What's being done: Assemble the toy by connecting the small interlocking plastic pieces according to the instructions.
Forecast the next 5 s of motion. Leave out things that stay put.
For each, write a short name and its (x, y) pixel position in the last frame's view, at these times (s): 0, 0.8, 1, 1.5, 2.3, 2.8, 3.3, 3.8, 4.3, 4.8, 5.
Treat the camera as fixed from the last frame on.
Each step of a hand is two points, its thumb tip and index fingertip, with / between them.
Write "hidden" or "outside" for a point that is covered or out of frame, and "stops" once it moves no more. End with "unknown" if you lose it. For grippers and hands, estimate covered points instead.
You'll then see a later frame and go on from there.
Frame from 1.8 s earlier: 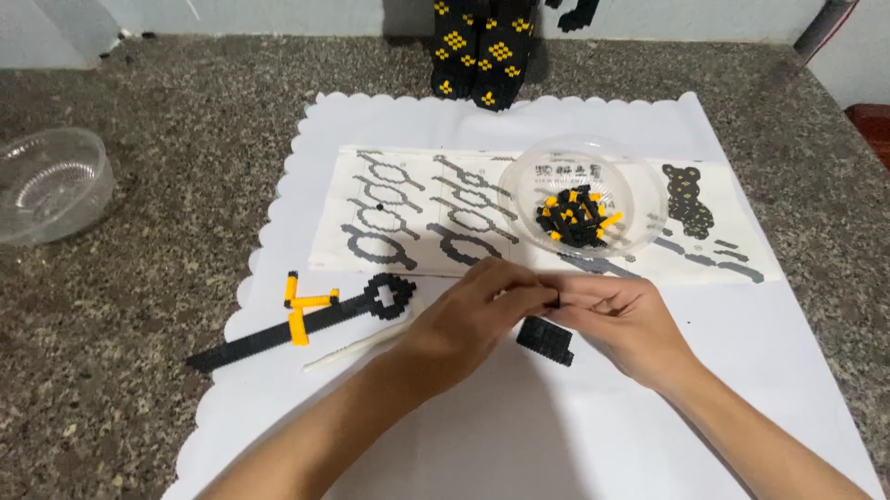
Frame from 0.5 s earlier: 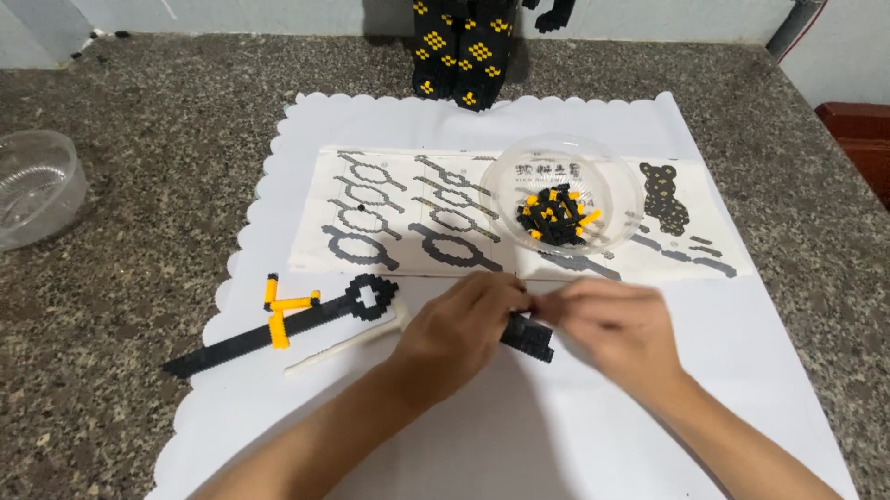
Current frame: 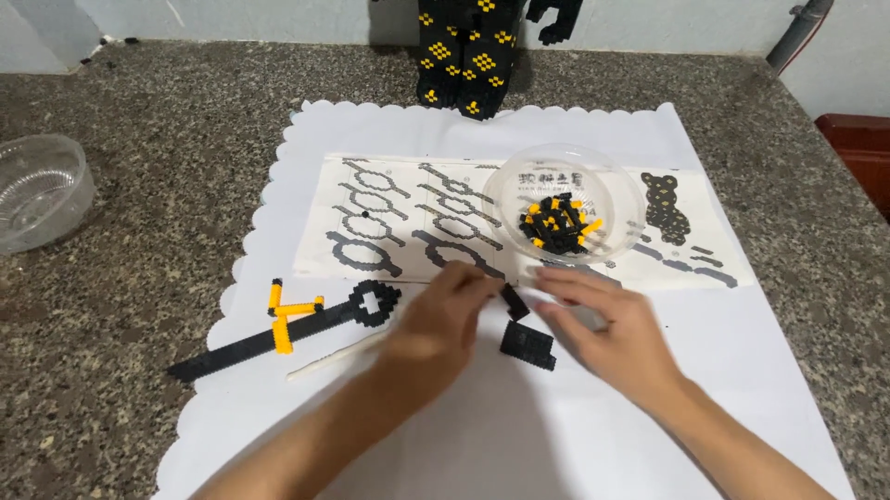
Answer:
clear plastic bowl of black and yellow pieces: (566, 204) (496, 245) (503, 235) (483, 231) stops
black rectangular brick assembly: (528, 346) (528, 346) (528, 346) (528, 346) (504, 363) (506, 360) (540, 327) (531, 314) (513, 318) (505, 319) (504, 320)
left hand: (483, 304)/(498, 288) (517, 379)/(536, 392) (506, 325)/(520, 322) (371, 227)/(378, 227) (488, 300)/(496, 296) (496, 309)/(502, 300) (503, 307)/(514, 289) (515, 328)/(512, 306) (503, 315)/(509, 290) (502, 315)/(504, 296) (502, 312)/(501, 295)
right hand: (541, 305)/(533, 284) (542, 310)/(525, 300) (548, 302)/(537, 302) (558, 294)/(567, 285) (499, 399)/(486, 322) (514, 380)/(498, 343) (539, 320)/(526, 300) (539, 297)/(530, 281) (541, 307)/(534, 279) stops

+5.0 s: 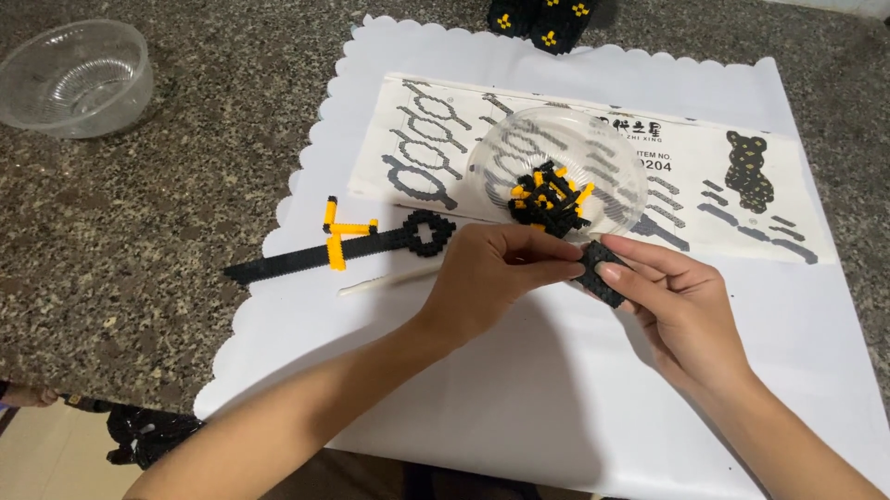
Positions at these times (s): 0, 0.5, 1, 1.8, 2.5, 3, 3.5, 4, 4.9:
right hand: (607, 272)/(604, 240) (611, 278)/(611, 240) (611, 284)/(610, 241) (610, 287)/(612, 243) (608, 289)/(611, 245) (609, 294)/(614, 245) (610, 298)/(614, 247) (606, 298)/(612, 246) (602, 299)/(612, 248)

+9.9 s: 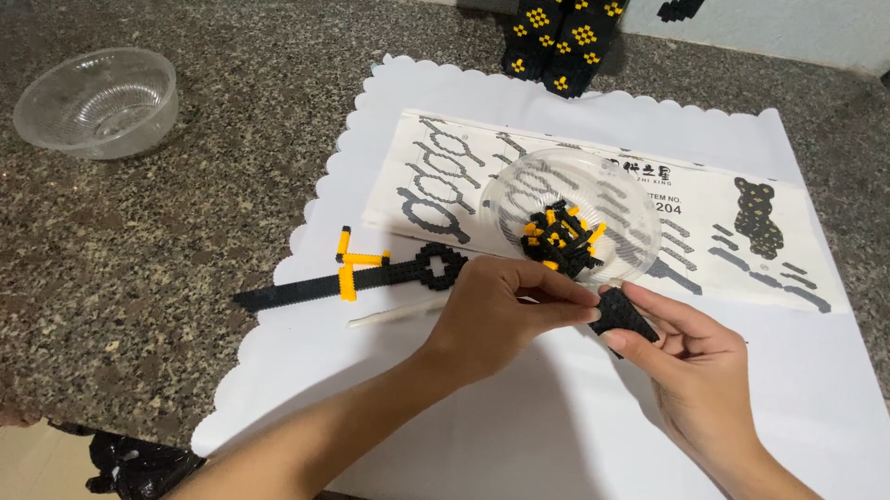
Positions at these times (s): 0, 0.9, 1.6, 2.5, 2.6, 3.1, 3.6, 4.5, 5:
black rectangular brick assembly: (622, 319) (622, 320) (620, 325) (568, 349) (561, 346) stops
small white plastic hammer: (405, 311) (405, 311) (405, 311) (405, 311) (411, 313) (433, 321) (516, 338) (522, 347) (497, 327)
left hand: (592, 315)/(593, 299) (595, 316)/(593, 299) (592, 316)/(592, 308) (533, 335)/(536, 301) (472, 310)/(470, 282) (436, 316)/(434, 301) (512, 328)/(522, 319) (516, 343)/(517, 349) (492, 317)/(493, 314)
right hand: (613, 346)/(629, 287) (612, 347)/(628, 289) (610, 352)/(624, 295) (561, 362)/(563, 331) (551, 360)/(549, 332) (551, 365)/(548, 326) (557, 367)/(558, 318) (555, 370)/(560, 314) (559, 363)/(560, 321)

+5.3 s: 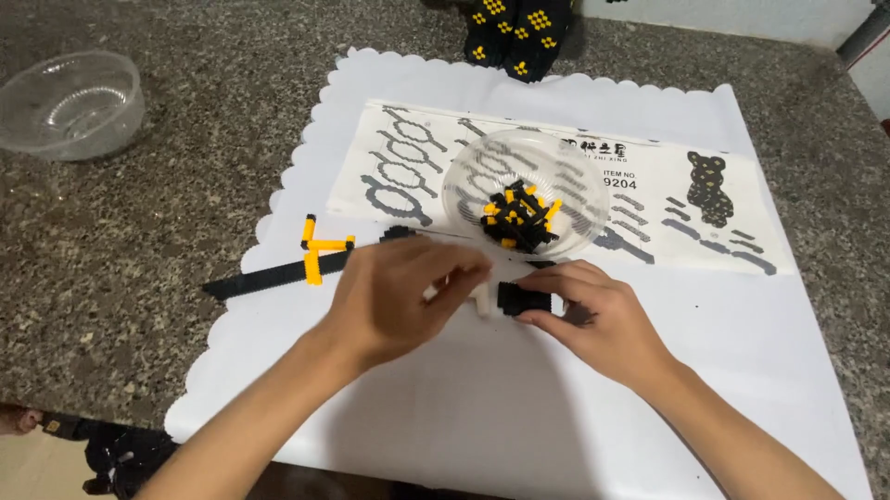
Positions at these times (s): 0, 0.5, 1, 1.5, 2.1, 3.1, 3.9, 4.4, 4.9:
clear plastic bowl of black and yellow pieces: (526, 196) (526, 196) (528, 200) (521, 200) (519, 199) (512, 195) (506, 202) (505, 195) (513, 190)
small black brick piece: hidden hidden hidden hidden hidden (497, 193) (497, 205) (515, 218) (541, 244)
left hand: (482, 267)/(486, 264) (517, 252)/(505, 216) (523, 277)/(498, 255) (523, 266)/(524, 241) (535, 271)/(520, 225) (489, 209)/(495, 180) (492, 219)/(497, 192) (509, 232)/(515, 203) (532, 250)/(540, 229)
right hand: (521, 317)/(520, 286) (537, 300)/(528, 291) (583, 253)/(583, 255) (573, 263)/(569, 257) (574, 262)/(567, 259) (553, 270)/(545, 255) (577, 204)/(575, 204) (563, 242)/(565, 205) (549, 261)/(549, 255)

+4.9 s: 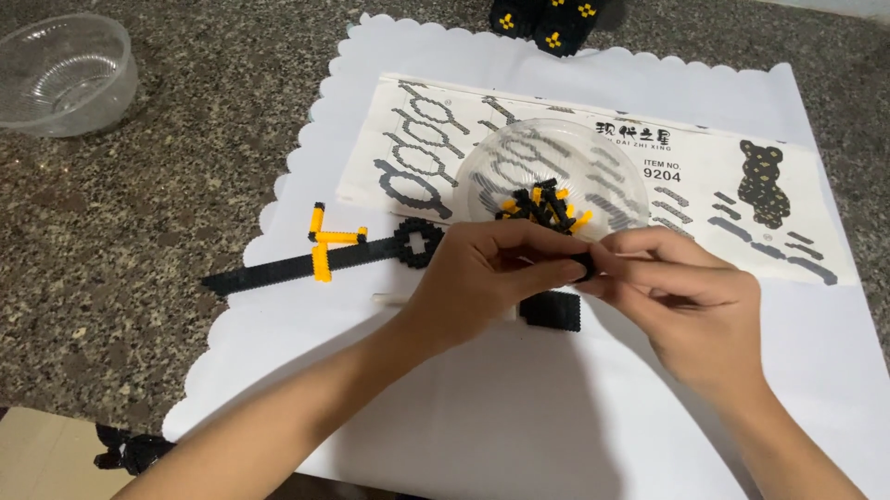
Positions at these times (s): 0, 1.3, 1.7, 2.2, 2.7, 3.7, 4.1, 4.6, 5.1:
clear plastic bowl of black and yellow pieces: (551, 196) (551, 196) (551, 196) (557, 210) (551, 227) (572, 186) stops
black rectangular brick assembly: (551, 310) (551, 310) (551, 310) (551, 310) (551, 310) (554, 306) (581, 300) (587, 292) (589, 289)
small black brick piece: (585, 264) (599, 261) (606, 283) hidden hidden hidden hidden hidden hidden
left hand: (576, 273)/(586, 246) (580, 261)/(594, 237) (599, 279)/(620, 260) (531, 255)/(542, 231) (560, 282)/(575, 269) (543, 250)/(556, 248) (557, 254)/(581, 233) (562, 272)/(569, 253) (556, 271)/(564, 259)
right hand: (592, 282)/(593, 276) (592, 284)/(606, 248) (606, 288)/(601, 247) (620, 238)/(624, 219) (613, 250)/(616, 191) (556, 331)/(548, 281) (586, 292)/(566, 265) (598, 293)/(581, 253) (597, 291)/(585, 251)

